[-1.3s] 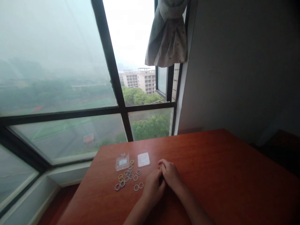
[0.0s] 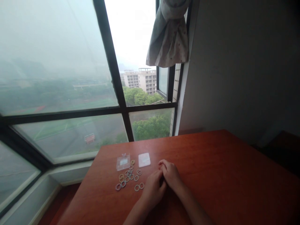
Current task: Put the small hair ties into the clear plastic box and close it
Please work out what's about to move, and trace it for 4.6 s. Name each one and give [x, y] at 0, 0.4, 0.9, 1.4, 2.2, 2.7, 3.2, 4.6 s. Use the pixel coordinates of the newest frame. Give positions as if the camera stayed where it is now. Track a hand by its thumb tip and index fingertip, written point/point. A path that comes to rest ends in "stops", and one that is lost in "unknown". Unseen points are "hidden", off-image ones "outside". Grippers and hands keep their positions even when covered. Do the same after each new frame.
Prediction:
clear plastic box: [123, 162] [125, 162] [126, 161] [132, 159] [148, 166] stops
clear square plastic lid: [144, 160] [144, 160] [144, 160] [144, 160] [162, 164] [162, 163] [159, 163] [159, 163]
bunch of small hair ties: [129, 177] [129, 177] [129, 177] [129, 177] [138, 181] [142, 182] [156, 187] [155, 190]
left hand: [164, 182]/[168, 179] [128, 161]/[130, 159] [126, 161]/[126, 157] [129, 163]/[133, 156] [131, 167]/[131, 161] [137, 190]/[140, 182] [152, 190]/[159, 181] [148, 188]/[152, 188]
right hand: [163, 165]/[158, 166] [152, 178]/[147, 170] [151, 179]/[148, 168] [154, 175]/[151, 169] [166, 169]/[163, 168] [166, 168]/[163, 165] [164, 174]/[163, 175] [163, 177]/[161, 179]

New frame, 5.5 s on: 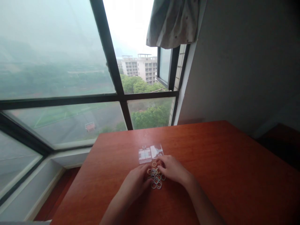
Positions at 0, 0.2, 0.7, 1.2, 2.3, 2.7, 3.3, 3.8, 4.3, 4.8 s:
small hair tie: hidden hidden hidden hidden [152, 171] [152, 159] [139, 152] hidden hidden hidden
left hand: [149, 181]/[154, 170] [149, 181]/[155, 173] [147, 174]/[150, 172] [148, 174]/[152, 172] [140, 159]/[142, 161] [149, 160]/[150, 162] [139, 152]/[139, 153] [138, 152]/[139, 153] [141, 155]/[142, 156] [142, 156]/[144, 156]
right hand: [160, 167]/[155, 166] [158, 170]/[153, 171] [167, 177]/[165, 175] [161, 170]/[160, 172] [154, 174]/[152, 174] [156, 159]/[155, 161] [157, 160]/[157, 161] [159, 166]/[158, 168] [162, 176]/[160, 177] [159, 169]/[157, 171]

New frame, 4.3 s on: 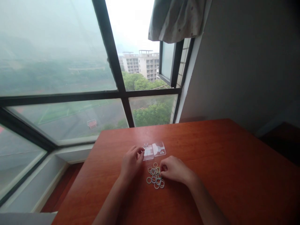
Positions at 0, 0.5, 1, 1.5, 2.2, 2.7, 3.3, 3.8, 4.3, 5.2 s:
small hair tie: hidden [158, 166] [155, 156] [141, 149] [143, 148] [144, 148] hidden hidden hidden hidden
small hair tie: hidden hidden hidden hidden [159, 179] [154, 155] [142, 148] [143, 148] hidden hidden
small hair tie: hidden hidden hidden hidden hidden hidden hidden hidden [153, 170] [155, 156]
left hand: [143, 152]/[144, 153] [144, 153]/[146, 153] [153, 158]/[153, 160] [141, 149]/[141, 150] [141, 150]/[142, 150] [152, 155]/[153, 156] [141, 148]/[141, 150] [141, 149]/[141, 149] [141, 149]/[143, 149] [153, 157]/[154, 159]
right hand: [164, 173]/[162, 174] [161, 166]/[159, 168] [159, 157]/[159, 159] [161, 167]/[159, 168] [163, 179]/[160, 183] [160, 157]/[159, 158] [157, 163]/[156, 165] [157, 168]/[155, 169] [154, 169]/[153, 169] [158, 156]/[157, 157]

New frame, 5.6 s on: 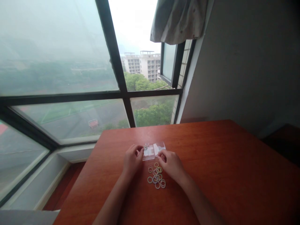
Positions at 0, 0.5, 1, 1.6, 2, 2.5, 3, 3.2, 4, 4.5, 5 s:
small pale hair tie: [150, 180] [150, 180] [150, 180] [150, 180] [150, 180] [150, 180] [150, 180] [150, 180] [150, 181] [152, 154] [145, 149]
left hand: [144, 150]/[144, 151] [142, 150]/[143, 150] [142, 150]/[144, 150] [143, 152]/[145, 151] [143, 152]/[145, 151] [142, 152]/[144, 151] [143, 152]/[145, 152] [142, 152]/[145, 151] [143, 152]/[145, 152] [150, 155]/[151, 156] [144, 149]/[144, 150]
right hand: [159, 157]/[159, 159] [164, 161]/[162, 164] [163, 170]/[161, 172] [162, 164]/[158, 164] [161, 165]/[160, 167] [160, 166]/[159, 167] [157, 168]/[155, 169] [153, 176]/[150, 177] [151, 178]/[150, 178] [157, 158]/[157, 159] [162, 158]/[162, 160]

